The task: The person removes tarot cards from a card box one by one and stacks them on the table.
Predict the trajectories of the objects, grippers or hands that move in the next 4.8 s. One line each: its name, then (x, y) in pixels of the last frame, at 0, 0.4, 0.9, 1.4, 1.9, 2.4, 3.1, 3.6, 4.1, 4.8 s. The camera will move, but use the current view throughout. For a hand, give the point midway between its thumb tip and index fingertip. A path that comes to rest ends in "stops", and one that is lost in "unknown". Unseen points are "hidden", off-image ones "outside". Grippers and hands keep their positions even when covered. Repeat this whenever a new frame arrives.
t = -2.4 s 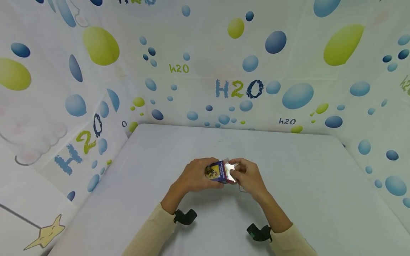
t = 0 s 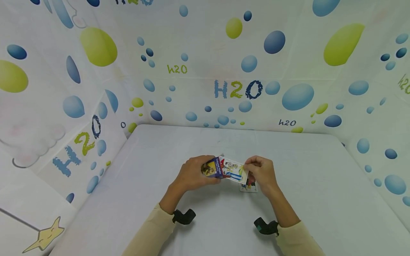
white tarot card with red, blue and yellow figures: (235, 171) (235, 171) (235, 174) (235, 175) (235, 176) (240, 175) (246, 169) (248, 174) stops
right hand: (240, 165) (239, 167) (234, 168) (231, 168) (230, 169) (235, 171) (247, 164) (248, 170) stops

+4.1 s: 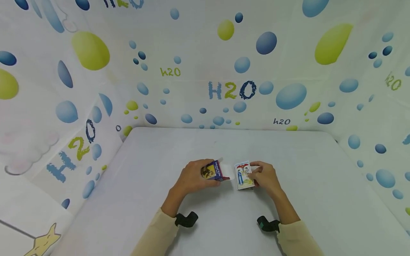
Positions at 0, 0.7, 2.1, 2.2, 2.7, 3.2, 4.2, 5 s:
white tarot card with red, blue and yellow figures: (244, 175) (242, 176) (242, 176) (242, 176) (237, 183) stops
right hand: (245, 170) (243, 171) (246, 172) (246, 171) (235, 164) (222, 163) (218, 163) (218, 163)

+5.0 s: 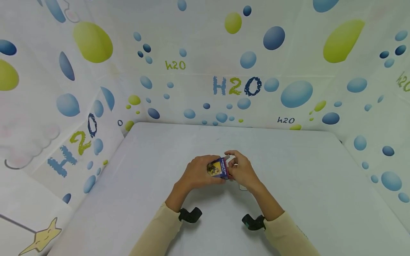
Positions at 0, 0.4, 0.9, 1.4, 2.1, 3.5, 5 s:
blue patterned tarot card: hidden (229, 163) (231, 167) (233, 170) (236, 170) (235, 171) (247, 169)
right hand: (221, 161) (221, 160) (225, 162) (230, 163) (237, 164) (233, 165) (249, 168)

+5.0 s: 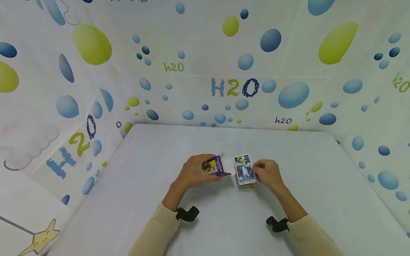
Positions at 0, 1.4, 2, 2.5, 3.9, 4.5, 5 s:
blue patterned tarot card: (244, 169) (243, 177) (243, 177) (242, 185) stops
right hand: (247, 168) (248, 178) (248, 178) (248, 170) (221, 165) (223, 162) (228, 162)

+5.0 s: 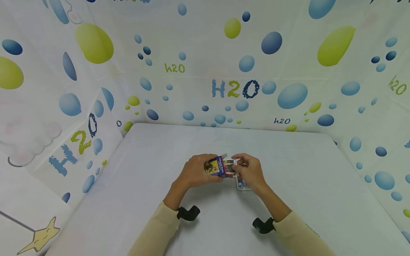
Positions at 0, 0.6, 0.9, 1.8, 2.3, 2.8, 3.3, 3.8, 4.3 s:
tarot card with red-robed figure: (230, 167) (231, 168) (232, 168) (233, 168) (234, 170) (234, 170) (235, 170) (243, 165) (244, 171)
right hand: (228, 162) (232, 162) (234, 162) (241, 166) (237, 166) (234, 166) (236, 167) (246, 164) (247, 170)

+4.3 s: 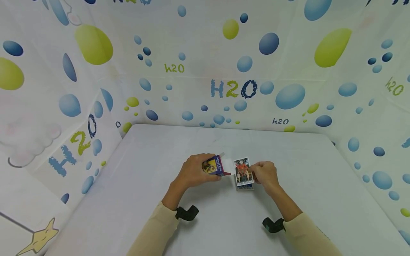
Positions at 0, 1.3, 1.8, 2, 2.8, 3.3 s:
right hand: (246, 170) (246, 177) (246, 179) stops

